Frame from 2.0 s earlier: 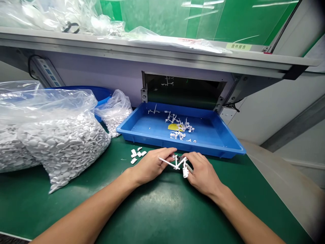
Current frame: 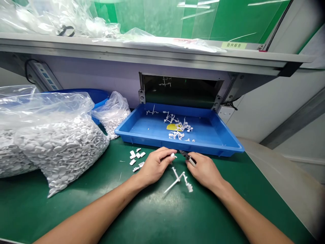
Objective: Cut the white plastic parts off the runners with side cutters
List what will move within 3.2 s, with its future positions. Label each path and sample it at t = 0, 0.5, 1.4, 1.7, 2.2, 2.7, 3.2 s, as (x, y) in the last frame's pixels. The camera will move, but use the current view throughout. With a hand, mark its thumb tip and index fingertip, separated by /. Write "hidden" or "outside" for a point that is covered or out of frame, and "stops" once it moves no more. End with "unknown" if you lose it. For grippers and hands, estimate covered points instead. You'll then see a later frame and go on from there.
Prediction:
side cutters: (187, 157) (184, 162) (191, 162) (194, 159) (192, 152) (177, 176) (179, 167)
white plastic runner: (178, 179) (178, 179) (166, 174) (167, 165) (166, 162) (167, 167) (165, 149)
rectangular white plastic part: (189, 188) (189, 188) hidden hidden hidden hidden (164, 163)
left hand: (173, 157)/(178, 153) (23, 75)/(45, 69) (172, 192)/(171, 188) (177, 172)/(175, 174) (165, 163)/(168, 160) (169, 170)/(169, 182) (166, 167)/(169, 160)
right hand: (188, 161)/(186, 161) (187, 167)/(183, 162) (181, 176)/(182, 178) (182, 170)/(182, 171) (185, 159)/(183, 158) (176, 182)/(167, 167) (184, 172)/(180, 166)

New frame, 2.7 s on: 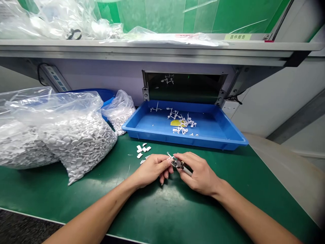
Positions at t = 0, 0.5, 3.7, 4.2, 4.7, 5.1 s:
side cutters: (182, 166) (184, 158) (321, 172) (221, 158) (170, 152) (170, 157)
white plastic runner: (172, 159) (170, 142) hidden hidden hidden hidden
rectangular white plastic part: hidden (170, 155) hidden hidden (173, 177) (143, 146)
left hand: (175, 160)/(174, 171) (171, 158)/(175, 152) unknown
right hand: (181, 171)/(172, 158) (189, 163)/(184, 158) (310, 185)/(309, 167) unknown

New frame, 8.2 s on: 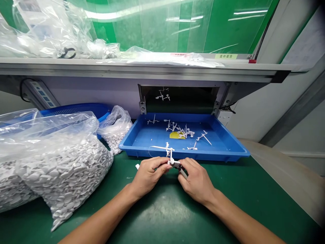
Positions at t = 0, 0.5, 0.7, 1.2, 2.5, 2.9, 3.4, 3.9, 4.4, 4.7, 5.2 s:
side cutters: (179, 167) (181, 169) (181, 171) (184, 166) (196, 161) (189, 162) (183, 168) (181, 168) (182, 164) (185, 168) (185, 170)
white plastic runner: (168, 150) (168, 153) (166, 157) (184, 167) (184, 168) (164, 154) (178, 174) (176, 175) (178, 209) stops
round white plastic part: (169, 163) (169, 165) (168, 165) (150, 143) hidden hidden hidden hidden hidden hidden hidden
round white plastic part: (172, 161) (173, 165) (175, 163) hidden hidden hidden (170, 166) (170, 166) (173, 163) (163, 164) hidden
rectangular white plastic part: (167, 145) (167, 146) (160, 154) (173, 170) hidden (176, 155) (195, 182) (188, 183) (188, 223) stops
left hand: (170, 165)/(174, 161) (170, 168)/(173, 165) (169, 168)/(173, 165) (150, 146)/(154, 140) (184, 178)/(183, 183) (168, 161)/(168, 157) (173, 168)/(173, 162) (173, 169)/(173, 163) (174, 163)/(174, 159) (166, 165)/(167, 161) (8, 139)/(31, 120)
right hand: (183, 173)/(178, 169) (184, 173)/(179, 171) (186, 175)/(181, 176) (187, 170)/(181, 165) (186, 179)/(184, 170) (188, 167)/(182, 162) (185, 175)/(178, 167) (184, 173)/(180, 171) (186, 170)/(185, 172) (189, 172)/(187, 174) (188, 176)/(185, 175)

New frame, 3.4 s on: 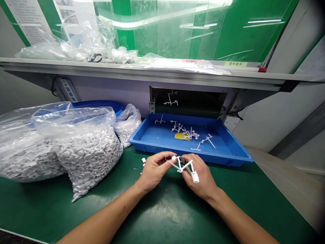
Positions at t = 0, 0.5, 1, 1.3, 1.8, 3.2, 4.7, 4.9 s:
side cutters: (185, 163) (184, 164) (185, 161) (187, 165) (187, 167) (176, 177) (183, 194) (191, 167)
white plastic runner: (180, 168) (178, 169) (178, 199) (178, 199) (178, 199) (159, 164) (169, 167) (175, 169)
rectangular white plastic part: (195, 177) (189, 178) (186, 214) (186, 214) (186, 214) (157, 177) (168, 190) (168, 192)
left hand: (176, 160)/(177, 156) (176, 161)/(176, 157) (177, 158)/(178, 155) (171, 156)/(171, 154) (71, 117)/(80, 107) (157, 184)/(158, 177) (168, 198)/(173, 194) (165, 198)/(171, 193)
right hand: (187, 170)/(180, 162) (185, 169)/(182, 167) (188, 167)/(186, 169) (191, 170)/(189, 171) (189, 172)/(187, 172) (179, 186)/(173, 181) (187, 201)/(187, 207) (185, 175)/(180, 173)

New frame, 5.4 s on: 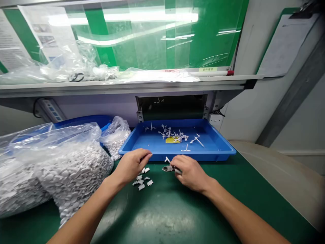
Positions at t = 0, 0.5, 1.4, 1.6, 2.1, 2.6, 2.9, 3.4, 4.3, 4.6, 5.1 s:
side cutters: (171, 169) (217, 133) (187, 153) (188, 153) (179, 160) (180, 162) (191, 158) (179, 166) (173, 171) (182, 157) (182, 158)
white plastic runner: (168, 161) (255, 148) hidden hidden hidden hidden hidden hidden hidden hidden hidden
white plastic runner: (186, 149) (191, 144) (178, 162) (175, 155) (166, 145) (167, 146) (168, 154) (168, 154) (171, 173) (173, 170) (165, 168)
round white plastic part: hidden hidden (179, 169) (173, 163) (166, 155) (168, 157) (170, 160) hidden hidden hidden hidden
round white plastic part: hidden hidden (188, 166) (177, 161) (166, 152) (168, 154) (164, 152) (164, 152) (164, 160) (164, 162) (156, 164)
left hand: (151, 156)/(153, 156) (193, 142)/(191, 143) (179, 172)/(182, 172) (174, 165)/(175, 167) (168, 158)/(170, 154) (169, 160)/(172, 157) (171, 162)/(173, 160) (124, 119)/(126, 116) (168, 178)/(163, 187) (159, 164)/(161, 159) (163, 164)/(164, 162)
right hand: (179, 169)/(172, 168) (216, 136)/(213, 130) (180, 157)/(181, 158) (183, 157)/(181, 149) (181, 166)/(176, 161) (183, 167)/(180, 167) (185, 166)/(183, 168) (180, 171)/(176, 172) (175, 174)/(175, 177) (180, 169)/(178, 169) (178, 167)/(175, 165)

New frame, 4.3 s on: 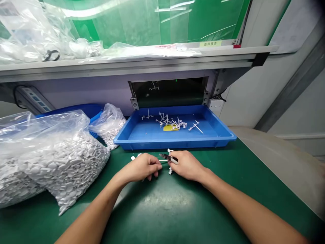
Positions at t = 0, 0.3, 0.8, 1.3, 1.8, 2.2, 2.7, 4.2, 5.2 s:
side cutters: (170, 159) (179, 144) (179, 146) (173, 157) (173, 157) (170, 155) (175, 153) (179, 149) (166, 161)
white plastic runner: (167, 161) (169, 158) (161, 156) (164, 158) (165, 158) (165, 163) (157, 191) (157, 153) (157, 147)
round white plastic part: (157, 148) (157, 151) (148, 153) (151, 153) (154, 153) (156, 153) (146, 149) hidden hidden
left hand: (164, 166)/(159, 174) (154, 153)/(157, 147) (158, 152)/(160, 150) (159, 155)/(162, 150) (159, 156)/(161, 149) (160, 156)/(162, 150) (148, 147)/(151, 141) (149, 157)/(153, 160) (154, 162)/(159, 158)
right hand: (172, 162)/(172, 164) (176, 157)/(175, 157) (175, 154)/(172, 153) (175, 161)/(170, 159) (175, 161)/(170, 159) (175, 161)/(173, 161) (172, 163)/(168, 160) (172, 156)/(170, 154) (172, 166)/(166, 163)

